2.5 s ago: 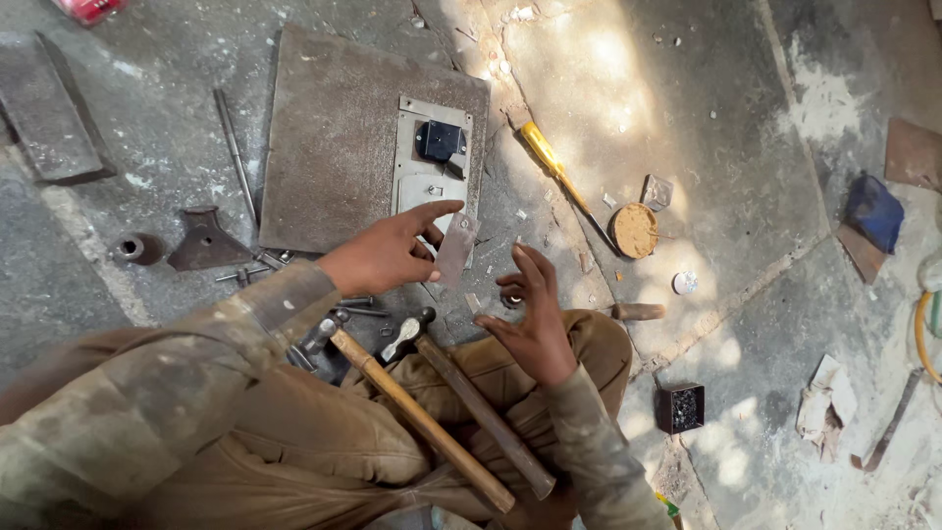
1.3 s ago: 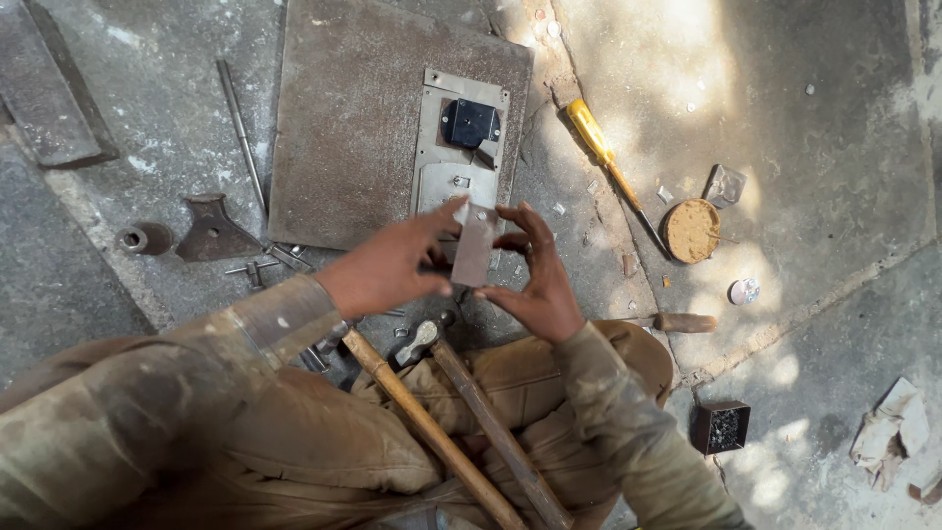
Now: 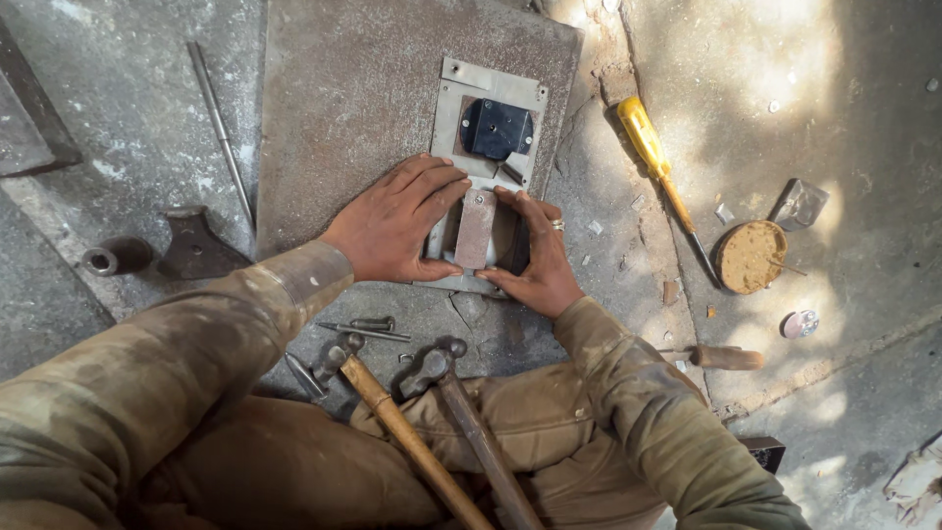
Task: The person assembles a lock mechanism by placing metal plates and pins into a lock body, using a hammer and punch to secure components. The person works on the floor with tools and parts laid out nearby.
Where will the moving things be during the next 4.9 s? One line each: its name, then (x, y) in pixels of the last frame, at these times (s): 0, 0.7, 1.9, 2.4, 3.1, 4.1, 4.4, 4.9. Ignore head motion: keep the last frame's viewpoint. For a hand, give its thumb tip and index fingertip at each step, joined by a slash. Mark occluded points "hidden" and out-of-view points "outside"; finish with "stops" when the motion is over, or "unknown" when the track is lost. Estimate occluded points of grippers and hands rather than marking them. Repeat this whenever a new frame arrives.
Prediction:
small rectangular metal strip: (475, 228) (474, 231) (473, 231) (471, 232) (480, 225) (655, 315) (704, 292) (751, 287)
lock base plate with black block: (483, 169) (483, 169) (483, 169) (483, 169) (483, 169) (518, 71) (583, 10) outside
rounded slotted lock plate: (450, 233) (450, 233) (450, 233) (450, 233) (450, 233) (502, 97) (566, 33) (544, 20)
left hand: (454, 274)/(462, 179) (456, 278)/(460, 184) (456, 277)/(458, 185) (456, 277)/(456, 185) (470, 275)/(473, 174) (476, 177)/(463, 93) (529, 122)/(528, 27) (367, 239)/(388, 227)
right hand: (477, 281)/(520, 192) (475, 284)/(514, 196) (474, 283)/(509, 197) (473, 283)/(508, 196) (484, 276)/(533, 194) (750, 362)/(680, 272) (776, 342)/(744, 262) (770, 319)/(790, 275)

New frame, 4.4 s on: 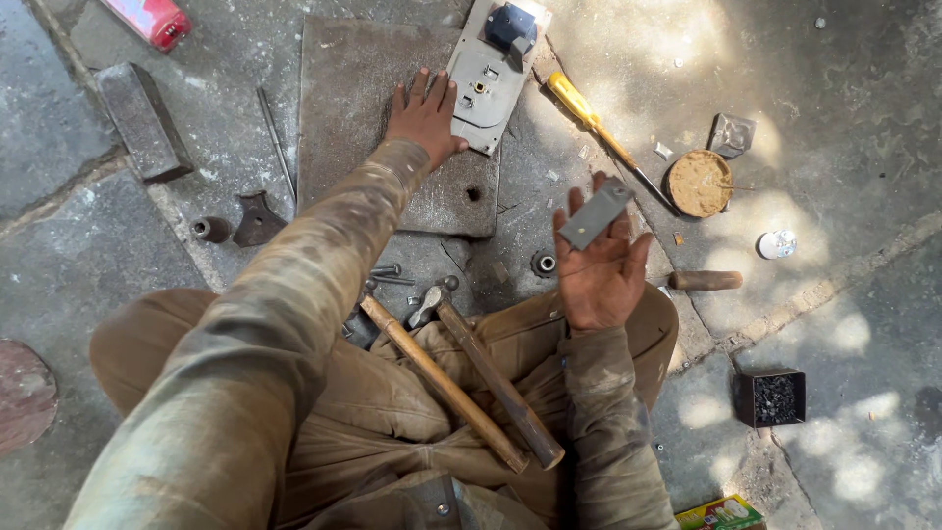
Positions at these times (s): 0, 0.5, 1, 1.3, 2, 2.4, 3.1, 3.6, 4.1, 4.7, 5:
small rectangular metal strip: (595, 213) (655, 221) (622, 226) (603, 218) (563, 224) (529, 217) (391, 181) (387, 178) (385, 175) (371, 182) (380, 192)
lock base plate with black block: (492, 71) (462, 61) stops
rounded slotted lock plate: (483, 85) (457, 75) stops
dark cylindrical metal socket: (209, 230) (209, 230) (249, 191) (272, 169) (410, 208) (410, 208) hidden hidden hidden hidden hidden
thin steel punch: (391, 280) (391, 280) (391, 280) (391, 280) hidden hidden (337, 149) (344, 154) (345, 150) (369, 147) (390, 162)
ball-peen hammer with dark handle: (490, 375) (490, 375) (490, 375) (490, 375) (490, 375) (490, 375) (490, 375) (490, 375) (490, 375) (490, 375) (457, 372)
left hand: (465, 143)/(452, 84) (348, 224)/(366, 220) (205, 230)/(186, 228) (262, 175)/(267, 170) (391, 290)/(398, 280) (378, 252)/(380, 241) (347, 131)/(349, 131) (356, 138)/(357, 140) (361, 141)/(362, 140) (390, 166)/(390, 157) (407, 174)/(411, 163)
right hand: (658, 236)/(620, 185) (678, 241)/(684, 203) (642, 235)/(651, 195) (614, 232)/(627, 193) (572, 235)/(578, 206) (536, 225)/(537, 208) (402, 184)/(403, 181) (395, 180)/(395, 179) (396, 177)/(397, 177) (449, 246)/(462, 233) (438, 378)/(450, 313)

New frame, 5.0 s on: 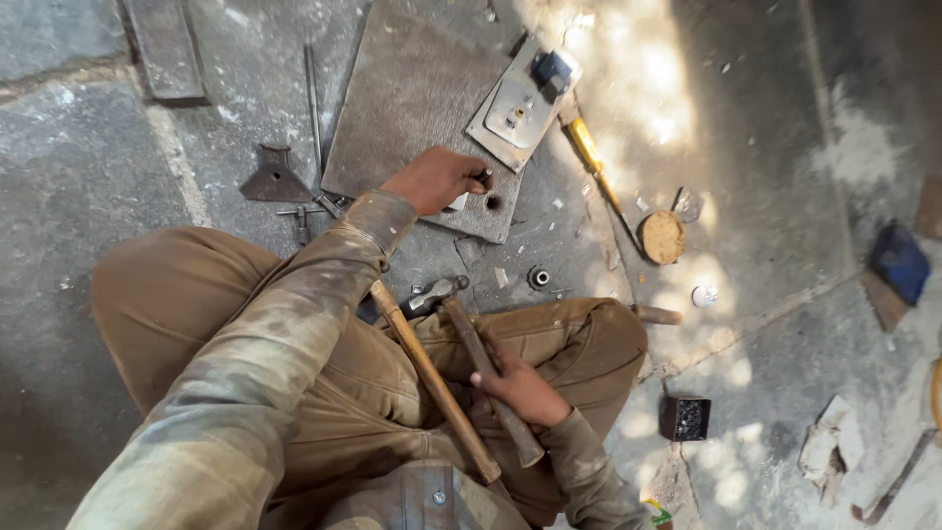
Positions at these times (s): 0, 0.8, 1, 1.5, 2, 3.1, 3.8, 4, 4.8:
small rectangular metal strip: (459, 199) (472, 195) (471, 198) (470, 193) (462, 192) (392, 114) (407, 117) (406, 116) (400, 109)
dark cylindrical metal socket: hidden hidden hidden hidden hidden (461, 205) (451, 287) stops
thin steel punch: (483, 177) (493, 182) (486, 183) (484, 179) (472, 178) hidden (463, 241) stops
ball-peen hammer with dark handle: (486, 372) (811, 361) (571, 251) (572, 246) (553, 257) (530, 297) (546, 294) stops
left hand: (486, 189)/(487, 181) (491, 188)/(497, 182) (486, 182)/(492, 180) (483, 180)/(489, 183) (476, 188)/(490, 185) (485, 174)/(470, 158) (409, 116)/(431, 104) (402, 107)/(404, 91) (412, 122)/(407, 101)
right hand: (475, 374)/(487, 318) (635, 339)/(617, 345) (554, 311)/(580, 258) (560, 307)/(587, 252) (543, 312)/(573, 255) (515, 316)/(543, 274) (536, 315)/(562, 271) (537, 312)/(562, 269) (523, 318)/(553, 270)

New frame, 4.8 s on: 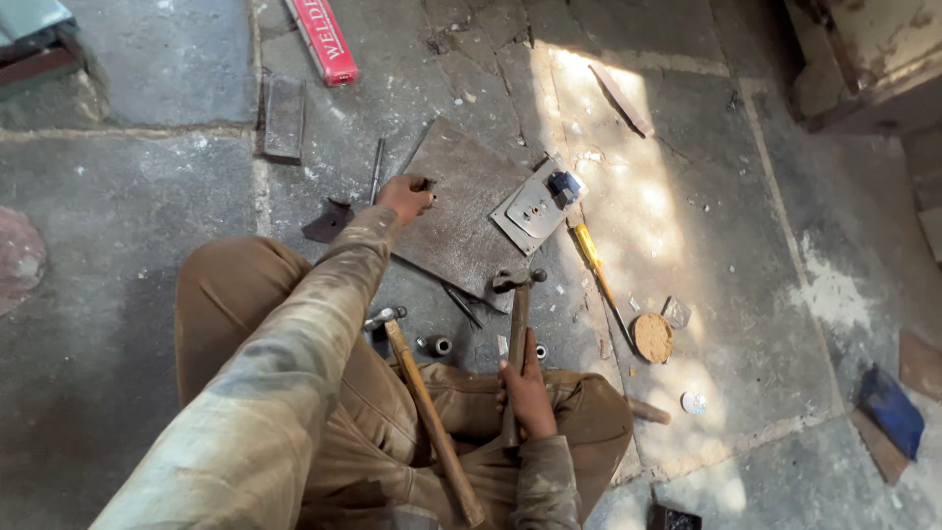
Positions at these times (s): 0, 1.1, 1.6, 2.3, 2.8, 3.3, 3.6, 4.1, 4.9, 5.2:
small rectangular metal strip: (424, 187) (415, 175) (428, 176) (422, 178) (424, 188) (420, 189) (478, 259) (469, 250) stops
ball-peen hammer with dark handle: (517, 350) (471, 243) (490, 264) (481, 205) (470, 219) (563, 281) (576, 285) (532, 270) (516, 280) (516, 271)
left hand: (430, 198)/(428, 184) (426, 178)/(422, 169) (418, 174)/(410, 169) (407, 171)/(388, 157) (401, 174)/(387, 163) (415, 188)/(409, 178) (471, 270)/(470, 255) (459, 264)/(459, 247) stops
right hand: (502, 364)/(530, 329) (464, 276)/(491, 236) (479, 297)/(507, 255) (472, 248)/(498, 211) (459, 252)/(478, 210) (544, 311)/(554, 291) (571, 311)/(589, 273) (534, 298)/(538, 262) (518, 301)/(517, 264) (518, 295)/(521, 259)

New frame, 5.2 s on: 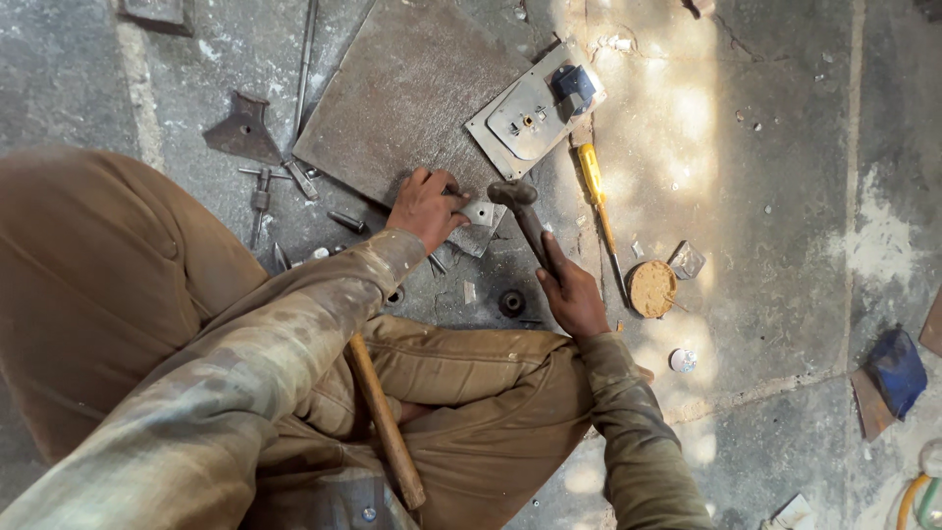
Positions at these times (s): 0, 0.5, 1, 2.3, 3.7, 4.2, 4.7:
small rectangular metal strip: (477, 213) (443, 169) (409, 124) (544, 295) (489, 249) (487, 201) (488, 198)
lock base plate with black block: (534, 110) (534, 110) (534, 110) (602, 147) (494, 192) (504, 182) (504, 182)
rounded slotted lock plate: (527, 119) (527, 119) (527, 119) (587, 156) (501, 210) stops
ball-peen hammer with dark handle: (539, 247) (564, 252) (487, 190) (446, 391) stops
left hand: (467, 225)/(467, 205) (436, 160)/(448, 142) (394, 129)/(360, 90) (560, 216)/(576, 181) (464, 279)/(510, 217) (466, 233)/(493, 172) (468, 230)/(491, 167)
right hand: (537, 277)/(547, 233) (562, 282)/(575, 242) (481, 222)/(499, 174) (540, 288)/(527, 287) (483, 249)/(487, 249) (521, 225)/(517, 214) (515, 226)/(512, 214)

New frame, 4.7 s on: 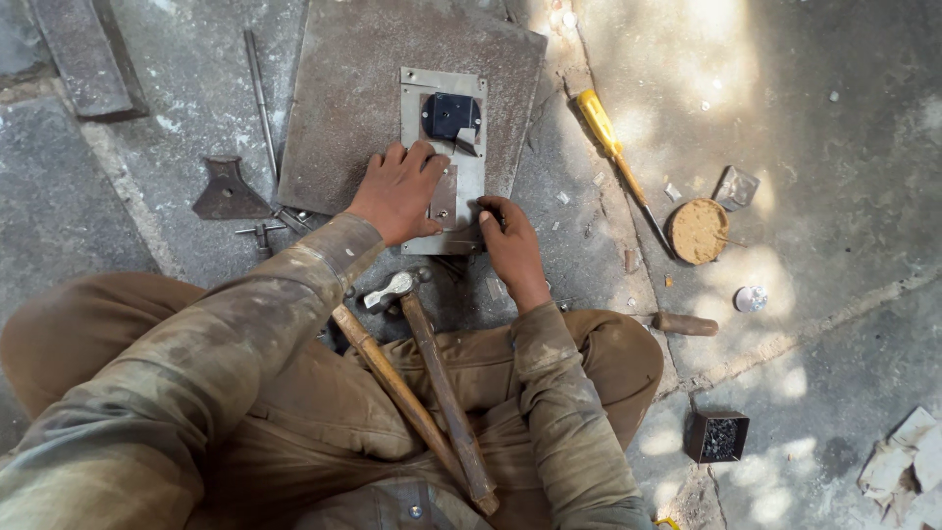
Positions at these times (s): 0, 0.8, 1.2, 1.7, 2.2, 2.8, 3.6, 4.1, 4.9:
small rectangular metal strip: (443, 197) (392, 158) (387, 150) (381, 139) stops
rounded slotted lock plate: (464, 191) (464, 191) (464, 191) (459, 206) (465, 203) (562, 310) (418, 463) (416, 458) (394, 458)
left hand: (437, 232)/(442, 161) (392, 167)/(377, 105) (415, 168)/(410, 112) (449, 226)/(449, 148) (447, 250)/(464, 169) (519, 391)/(562, 279) (341, 463)/(467, 425) (336, 454)/(459, 410) outside/(404, 384)
right hand: (484, 215)/(481, 201) (711, 284)/(715, 245) (704, 275)/(704, 240) (707, 272)/(710, 237) (712, 276)/(745, 227) (583, 377)/(652, 324) (476, 514)/(430, 496) (474, 503)/(429, 477) (452, 512)/(416, 478)

